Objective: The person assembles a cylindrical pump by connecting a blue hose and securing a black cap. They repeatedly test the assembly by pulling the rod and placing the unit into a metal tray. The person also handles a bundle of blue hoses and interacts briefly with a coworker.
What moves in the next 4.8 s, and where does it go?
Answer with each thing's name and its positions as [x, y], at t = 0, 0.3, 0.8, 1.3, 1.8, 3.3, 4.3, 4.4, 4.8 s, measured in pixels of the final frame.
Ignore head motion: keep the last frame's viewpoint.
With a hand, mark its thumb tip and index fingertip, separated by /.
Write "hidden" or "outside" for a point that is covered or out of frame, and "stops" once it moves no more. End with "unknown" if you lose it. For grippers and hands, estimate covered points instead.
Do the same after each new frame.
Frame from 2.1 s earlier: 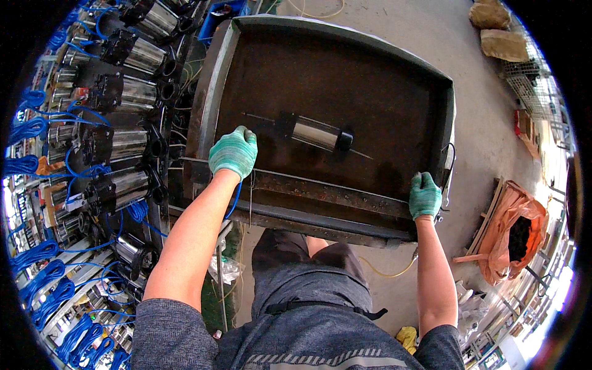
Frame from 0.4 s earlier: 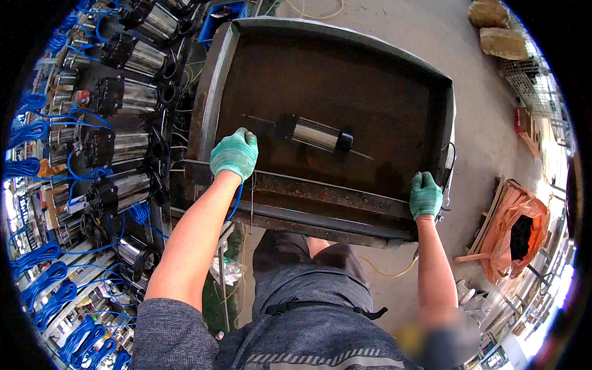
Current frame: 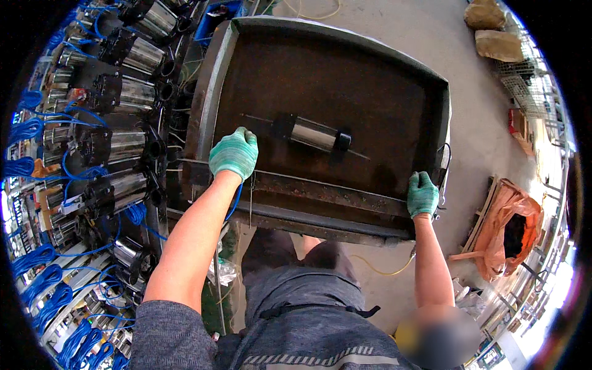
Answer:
steel cylindrical pump with black caps and blue cable: [313, 134] [313, 134] [312, 135] [309, 135] [322, 153] [289, 196] [290, 198] stops
thin metal rod: [257, 118] [257, 118] [257, 118] [257, 118] [257, 118] [223, 181] [226, 184] stops
left hand: [249, 132]/[242, 136] [251, 132]/[245, 137] [258, 135]/[254, 141] [264, 139]/[256, 136] [139, 137]/[136, 131] [202, 178]/[200, 168] [215, 176]/[218, 171] [220, 165]/[226, 170] [216, 170]/[221, 173]
right hand: [415, 172]/[416, 179] [413, 173]/[416, 177] [348, 139]/[364, 135] [350, 143]/[365, 126] [397, 152]/[394, 144] [323, 212]/[328, 206] [326, 215]/[332, 208] stops

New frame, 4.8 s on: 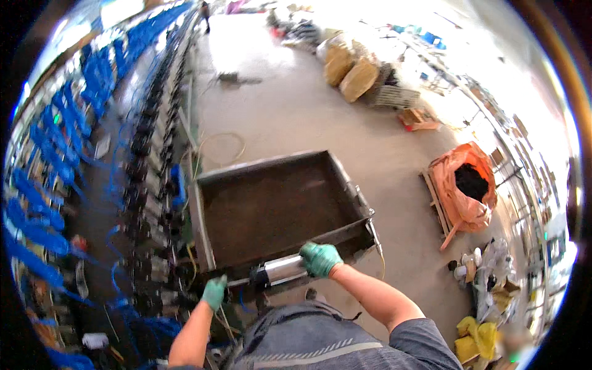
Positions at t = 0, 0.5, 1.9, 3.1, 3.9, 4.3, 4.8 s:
thin metal rod: [237, 282] [242, 283] [238, 284] [215, 275] stops
left hand: [225, 277]/[228, 281] [233, 284]/[230, 278] [225, 284]/[229, 288] [269, 290]/[251, 274] [269, 290]/[251, 275] [268, 290]/[251, 275] [244, 301]/[227, 297]
right hand: [304, 260]/[305, 255] [308, 258]/[307, 255] [309, 258]/[307, 255] [322, 264]/[322, 263] [329, 263]/[328, 259] [325, 249]/[319, 256] [324, 264]/[319, 259]

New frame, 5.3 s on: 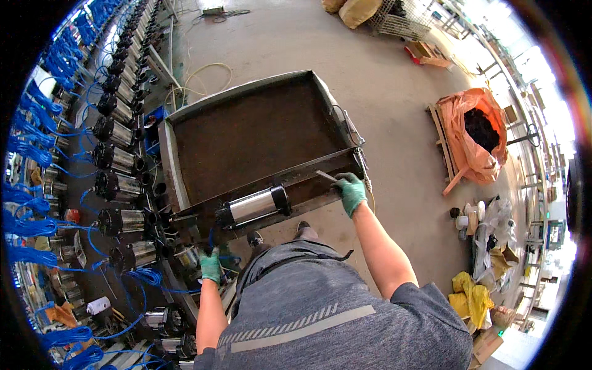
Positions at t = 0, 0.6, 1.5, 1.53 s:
steel cylindrical pump with black caps and blue cable: [253, 207] [271, 200] [304, 183] [304, 183]
short metal tube: [328, 177] [363, 167] stops
left hand: [214, 246]/[207, 243] [204, 230]/[206, 234] [272, 202]/[270, 203] [272, 203]/[270, 203]
right hand: [338, 181]/[336, 176] [360, 176]/[363, 170] [327, 181]/[326, 174] [327, 181]/[327, 174]

